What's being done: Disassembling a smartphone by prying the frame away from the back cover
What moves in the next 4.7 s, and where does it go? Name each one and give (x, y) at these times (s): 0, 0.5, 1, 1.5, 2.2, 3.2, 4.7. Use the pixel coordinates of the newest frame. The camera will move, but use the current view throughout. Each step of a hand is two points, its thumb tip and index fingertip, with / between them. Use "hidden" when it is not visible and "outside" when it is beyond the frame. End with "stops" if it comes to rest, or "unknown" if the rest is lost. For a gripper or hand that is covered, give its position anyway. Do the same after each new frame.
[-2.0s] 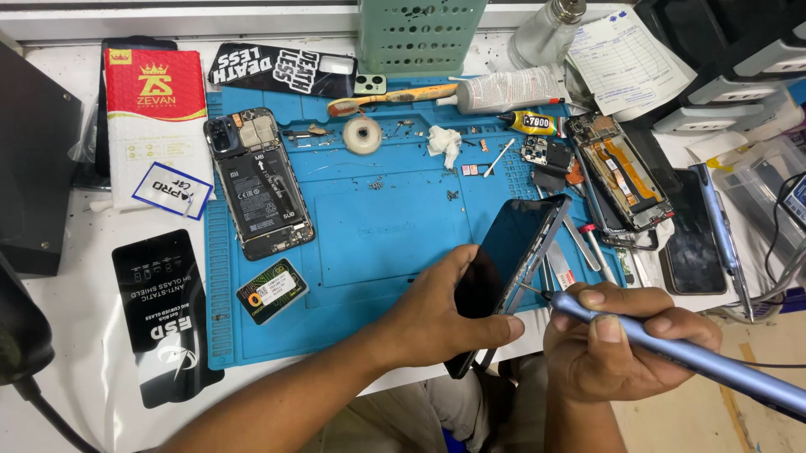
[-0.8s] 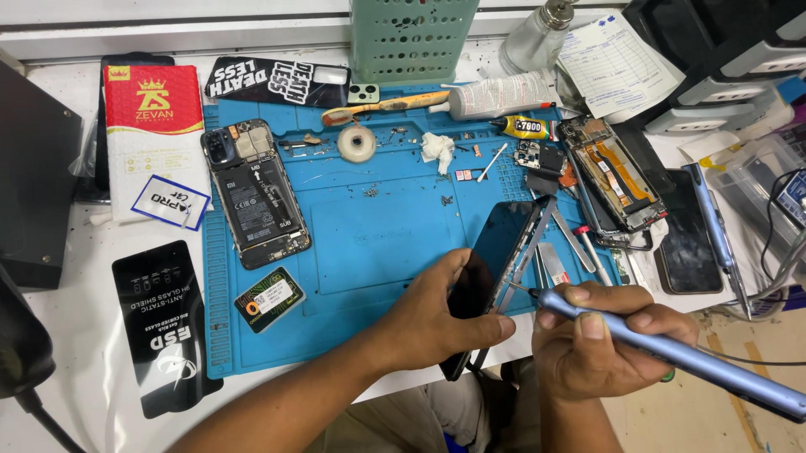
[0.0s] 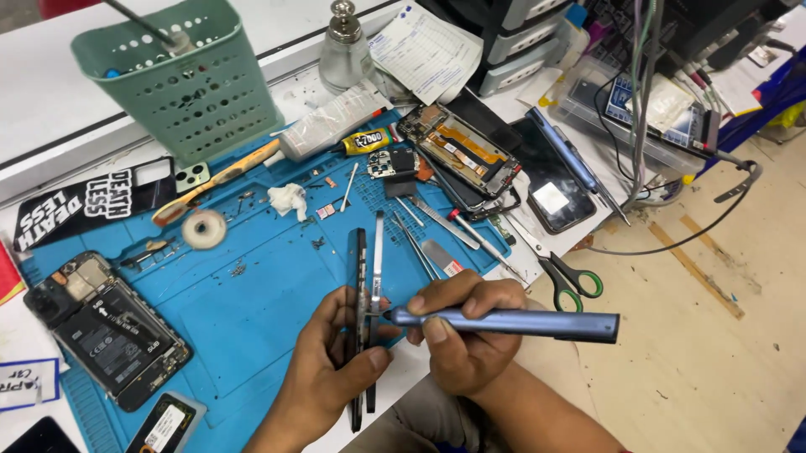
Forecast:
black smartphone with loosened frame: (365, 321) (362, 319) (342, 311) (306, 312) (307, 307) (304, 293) (312, 301)
blue pen-shaped rotary tool: (501, 322) (498, 318) (508, 279) (380, 295) (371, 344) stops
left hand: (385, 347)/(378, 303) (384, 345)/(378, 298) (358, 338)/(358, 285) (303, 369)/(339, 275) (297, 362)/(340, 277) (299, 356)/(333, 274) (311, 353)/(345, 279)
right hand: (438, 320)/(473, 314) (436, 319)/(470, 310) (478, 288)/(480, 270) (385, 334)/(374, 272) (631, 180)/(625, 163) (669, 134)/(674, 139) (673, 140)/(673, 136)

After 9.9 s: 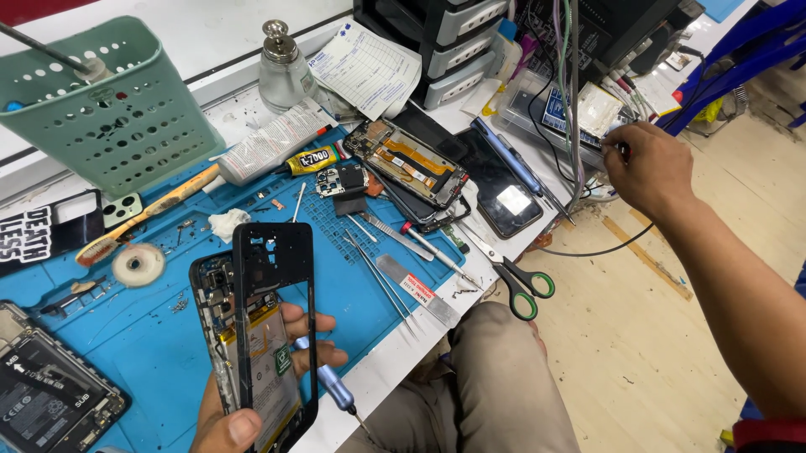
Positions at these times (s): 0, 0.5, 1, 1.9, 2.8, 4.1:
black smartphone with loosened frame: (257, 337) (256, 335) (253, 338) (256, 337) (278, 356) (264, 349)
blue pen-shaped rotary tool: (326, 374) (326, 374) (326, 374) (326, 374) (339, 391) (435, 313)
left hand: (248, 401)/(297, 309) (247, 400)/(298, 307) (243, 402)/(297, 310) (246, 403)/(296, 310) (265, 416)/(316, 318) (267, 404)/(301, 308)
right hand: (613, 150)/(606, 144) (612, 161)/(598, 146) (604, 171)/(601, 146) (605, 174)/(605, 143) (356, 404)/(362, 404) (392, 359)/(402, 333)

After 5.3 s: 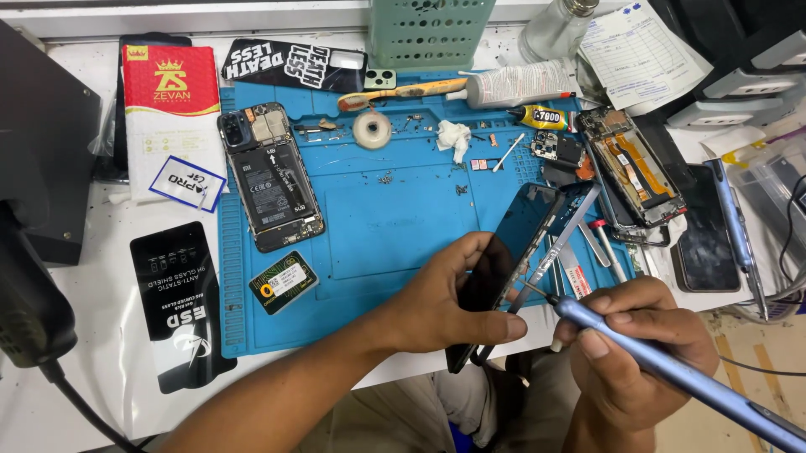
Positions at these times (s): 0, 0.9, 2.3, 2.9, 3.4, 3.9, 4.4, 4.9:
blue pen-shaped rotary tool: (674, 371) (664, 367) (670, 370) (672, 376) (672, 382) stops
left hand: (523, 329)/(510, 277) (524, 322)/(507, 275) (520, 315)/(511, 266) (518, 316)/(507, 243) (520, 318)/(509, 264) (517, 318)/(502, 245) (519, 316)/(502, 269) (518, 319)/(507, 248)
right hand: (590, 336)/(616, 324) (584, 328)/(608, 321) (582, 326)/(604, 320) (584, 326)/(607, 323) (578, 327)/(604, 326) (575, 327)/(602, 326) (580, 327)/(604, 324) (581, 331)/(604, 330)

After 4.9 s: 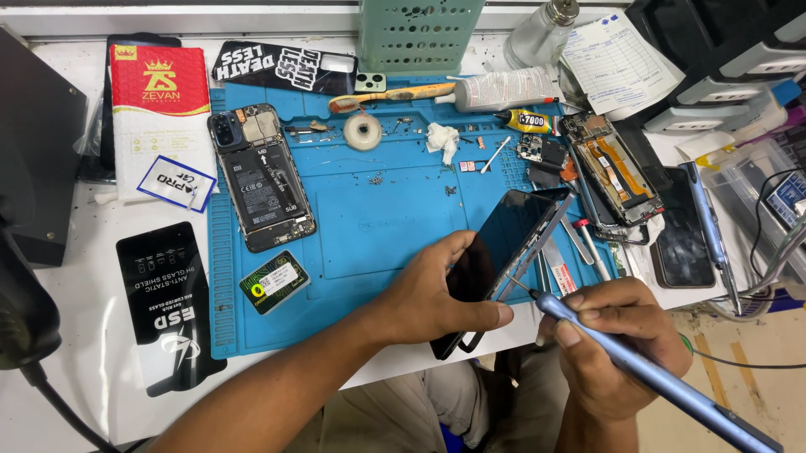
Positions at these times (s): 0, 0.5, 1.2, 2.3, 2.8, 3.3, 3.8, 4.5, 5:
blue pen-shaped rotary tool: (651, 374) (649, 372) (649, 373) (647, 371) (656, 372) (652, 374) (618, 341) (646, 371) (660, 374)
left hand: (507, 314)/(495, 247) (505, 312)/(480, 231) (508, 315)/(496, 267) (504, 309)/(470, 228) (508, 313)/(499, 267) (507, 314)/(484, 235) (504, 315)/(496, 266) stops
right hand: (566, 324)/(588, 323) (562, 320)/(587, 319) (566, 323)/(587, 322) (562, 322)/(583, 317) (576, 324)/(596, 325) (569, 323)/(589, 322) (573, 305)/(599, 321) (568, 323)/(586, 322) (580, 324)/(604, 325)

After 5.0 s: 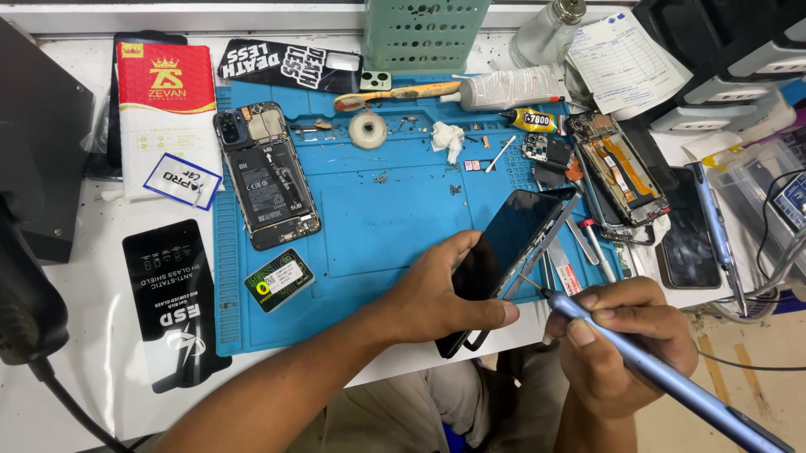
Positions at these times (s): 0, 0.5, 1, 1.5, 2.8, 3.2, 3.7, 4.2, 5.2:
black smartphone with loosened frame: (508, 268) (508, 271) (502, 264) (502, 260) (511, 271) (511, 269) (520, 274) (519, 275) (525, 271)
blue pen-shaped rotary tool: (662, 372) (654, 371) (592, 297) (606, 300) (633, 355) (648, 357) (673, 379) stops
left hand: (515, 313)/(503, 263) (513, 315)/(504, 264) (498, 322)/(495, 270) (503, 319)/(493, 274) (521, 317)/(500, 273) (523, 311)/(503, 275) (532, 316)/(516, 262) stops
right hand: (582, 322)/(606, 323) (576, 322)/(596, 323) (585, 302)/(579, 291) (601, 299)/(592, 292) (591, 330)/(608, 324) (602, 332)/(617, 323) (598, 336)/(612, 329) (589, 331)/(602, 329) (594, 330)/(609, 336)

